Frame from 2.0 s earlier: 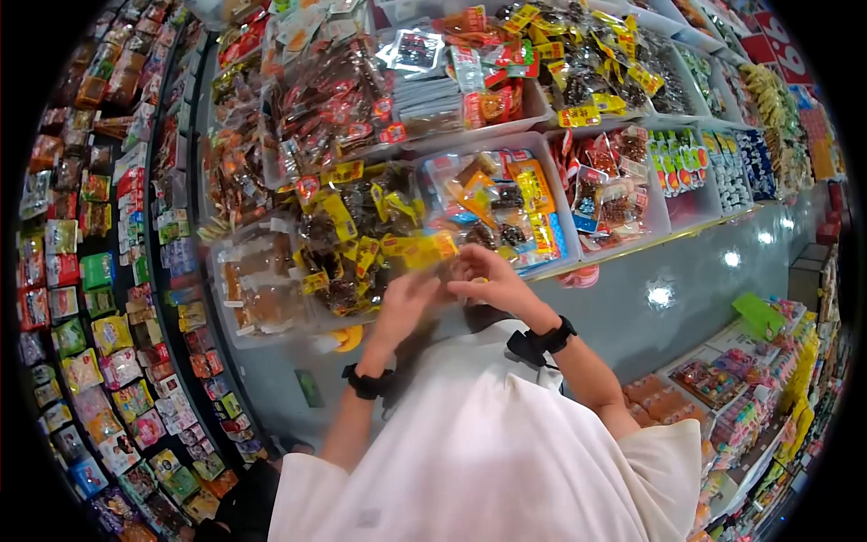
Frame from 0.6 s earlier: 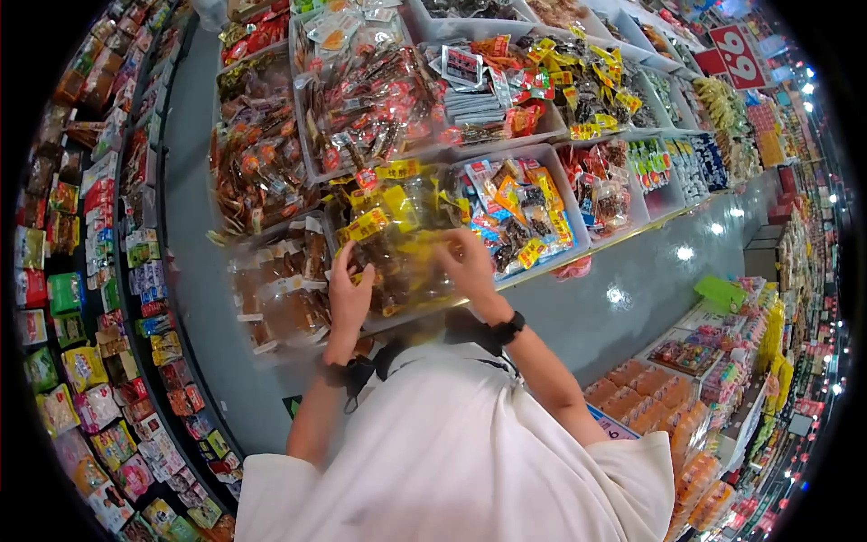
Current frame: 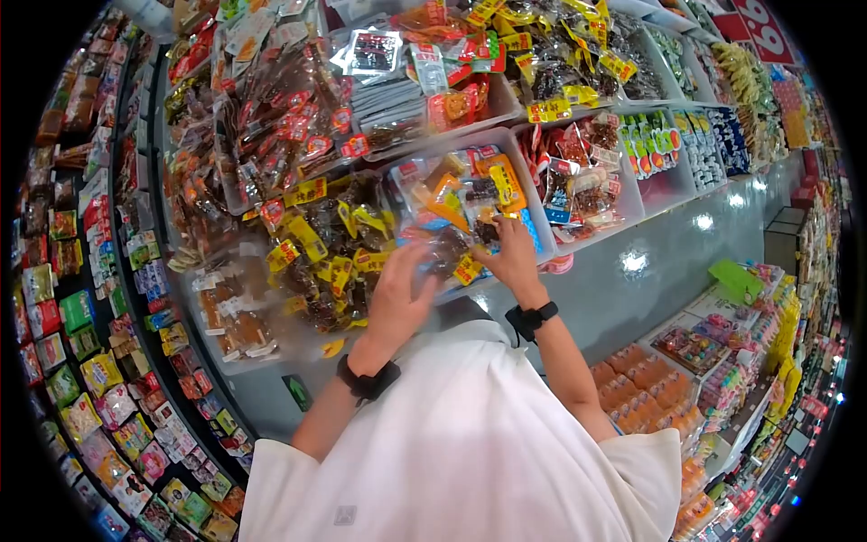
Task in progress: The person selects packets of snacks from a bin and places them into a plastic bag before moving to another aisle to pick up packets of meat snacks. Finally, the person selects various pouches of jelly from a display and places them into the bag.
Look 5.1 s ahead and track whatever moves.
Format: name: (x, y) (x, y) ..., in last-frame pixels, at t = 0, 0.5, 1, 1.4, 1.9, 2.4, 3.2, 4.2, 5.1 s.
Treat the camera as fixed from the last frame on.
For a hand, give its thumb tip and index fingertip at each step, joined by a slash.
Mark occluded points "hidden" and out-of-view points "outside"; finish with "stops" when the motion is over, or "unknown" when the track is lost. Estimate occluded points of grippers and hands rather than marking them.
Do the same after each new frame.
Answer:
dark snack packets with yellow labels: (454, 255) (477, 252) (381, 291) (352, 290) (346, 251) (353, 265) (313, 276) hidden hidden
dark snack packet with yellow label: hidden hidden hidden hidden (451, 209) (451, 209) (442, 243) (274, 235) (329, 264)
left hand: (432, 278)/(427, 249) (450, 287)/(439, 256) (347, 306)/(346, 294) (314, 282)/(312, 265) (336, 270)/(340, 260) (339, 277)/(322, 277) (367, 294)/(356, 273) (290, 277)/(287, 261) (306, 244)/(282, 222)
right hand: (481, 246)/(498, 220) (510, 233)/(508, 217) (398, 320)/(397, 292) (362, 316)/(364, 301) (358, 300)/(344, 292) (392, 275)/(388, 267) (467, 230)/(466, 224) (310, 204)/(313, 192) (487, 232)/(486, 224)

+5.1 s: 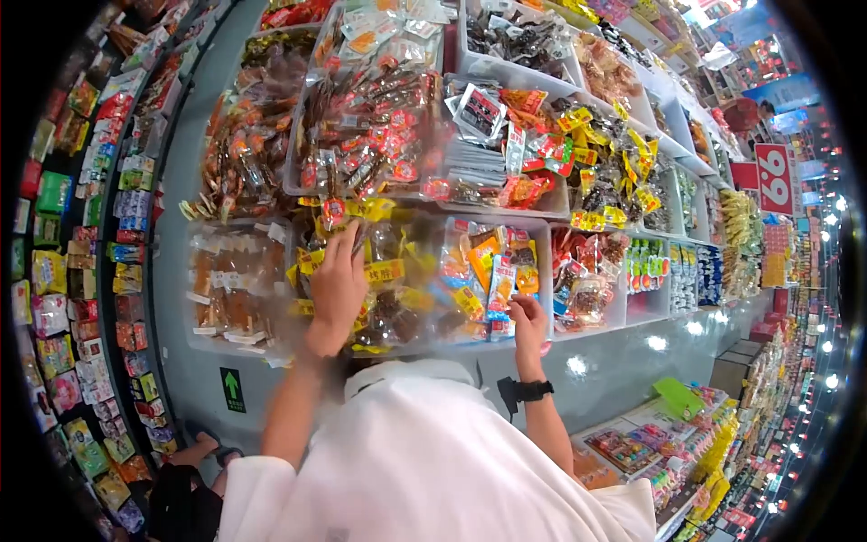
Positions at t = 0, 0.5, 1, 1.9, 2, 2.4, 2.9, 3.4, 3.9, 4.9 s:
dark snack packet with yellow label: (458, 309) (458, 309) (458, 309) (479, 316) (463, 316) (332, 291) (356, 266) (368, 280) hidden hidden
dark snack packets with yellow labels: hidden hidden hidden hidden hidden (521, 256) (521, 256) (521, 256) (524, 259) (435, 330)
left hand: (368, 257)/(354, 226) (370, 265)/(347, 249) (390, 280)/(392, 254) (456, 331)/(458, 303) (435, 325)/(438, 309) (311, 309)/(313, 309) (337, 284)/(328, 278) (353, 295)/(339, 286) (417, 322)/(406, 322) (430, 339)/(427, 331)
right hand: (512, 304)/(513, 296) (382, 260)/(387, 233) (489, 283)/(496, 271) (494, 304)/(501, 299) (479, 305)/(485, 298) (346, 333)/(355, 302) (368, 300)/(384, 277) (390, 298)/(402, 279) (524, 276)/(545, 257) (448, 342)/(452, 322)

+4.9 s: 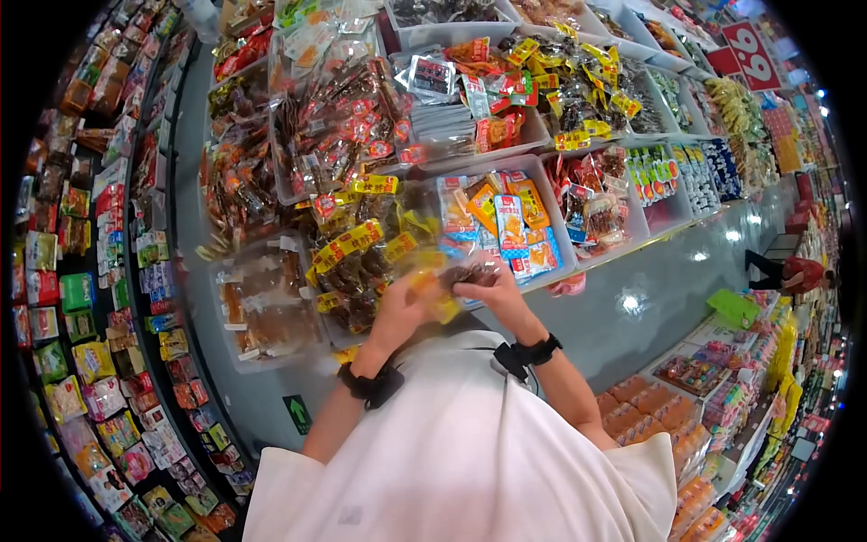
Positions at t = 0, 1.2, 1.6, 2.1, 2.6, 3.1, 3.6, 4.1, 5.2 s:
dark snack packets with yellow labels: (451, 283) (383, 307) (408, 282) (416, 253) (404, 243) (410, 240) (410, 244) (412, 245) (442, 267)
left hand: (438, 286)/(436, 281) (354, 297)/(356, 291) (399, 271)/(399, 265) (397, 257)/(400, 246) (393, 271)/(380, 228) (404, 271)/(395, 229) (409, 272)/(398, 230) (408, 274)/(399, 232) (519, 288)/(512, 258)
right hand: (459, 285)/(458, 266) (383, 325)/(385, 315) (407, 306)/(403, 284) (421, 273)/(416, 257) (409, 253)/(419, 229) (407, 255)/(423, 239) (407, 261)/(429, 253) (409, 262)/(431, 253) (521, 255)/(533, 237)

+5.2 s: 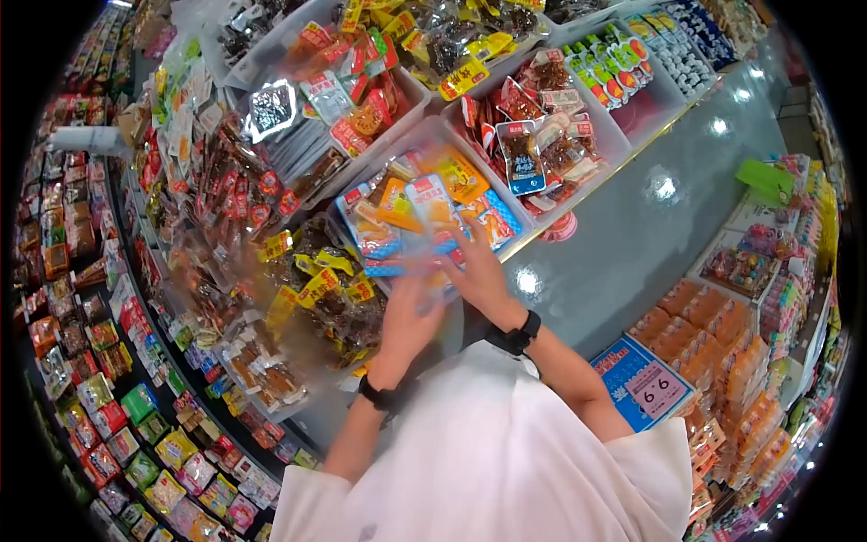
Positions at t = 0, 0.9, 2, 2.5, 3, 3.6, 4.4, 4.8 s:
orange and black meat snack packet: hidden hidden hidden (661, 497) (661, 497) (661, 497) (685, 474) (681, 474)
left hand: (445, 302)/(430, 267) (460, 294)/(452, 257) (510, 433)/(520, 419) (578, 462)/(586, 454) (621, 471)/(625, 464) (681, 428)/(684, 422) (686, 445)/(691, 440) (687, 460)/(687, 463)
right hand: (445, 255)/(454, 227) (467, 281)/(466, 264) (566, 471)/(566, 467) (605, 492)/(603, 488) (628, 487)/(628, 485) (660, 475)/(661, 475) (677, 488)/(678, 488) (669, 491)/(675, 490)

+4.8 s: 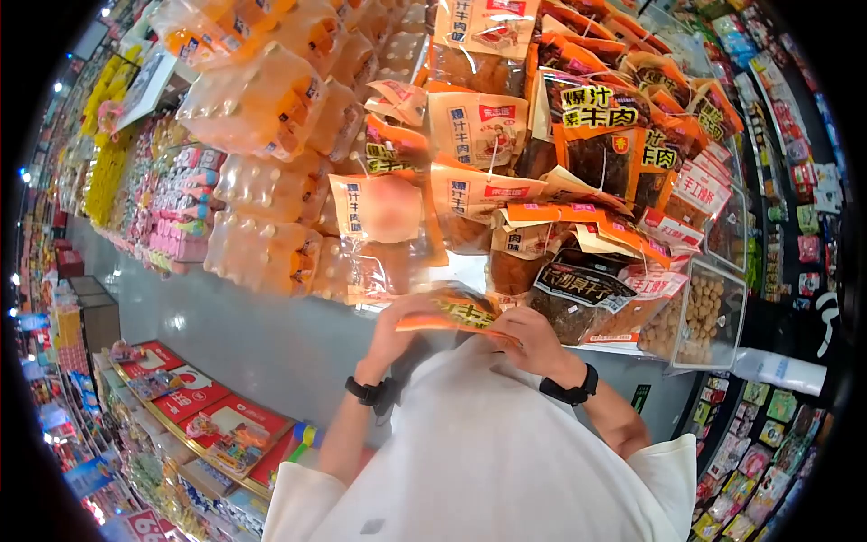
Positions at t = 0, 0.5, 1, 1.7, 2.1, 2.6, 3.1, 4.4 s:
orange and black meat snack packet: (457, 314) (472, 253) (467, 245) (477, 243) stops
left hand: (426, 320)/(432, 309) (431, 254)/(429, 233) (439, 282)/(427, 252) (209, 524)/(191, 527) (183, 343)/(165, 324) (196, 224)/(193, 206) (191, 229)/(187, 211) (157, 295)/(152, 278)
right hand: (502, 341)/(491, 333) (510, 270)/(511, 264) (497, 258)/(493, 246) (676, 468)/(777, 420) (680, 426)/(762, 387) (706, 454)/(805, 409) (731, 453)/(811, 409) unknown

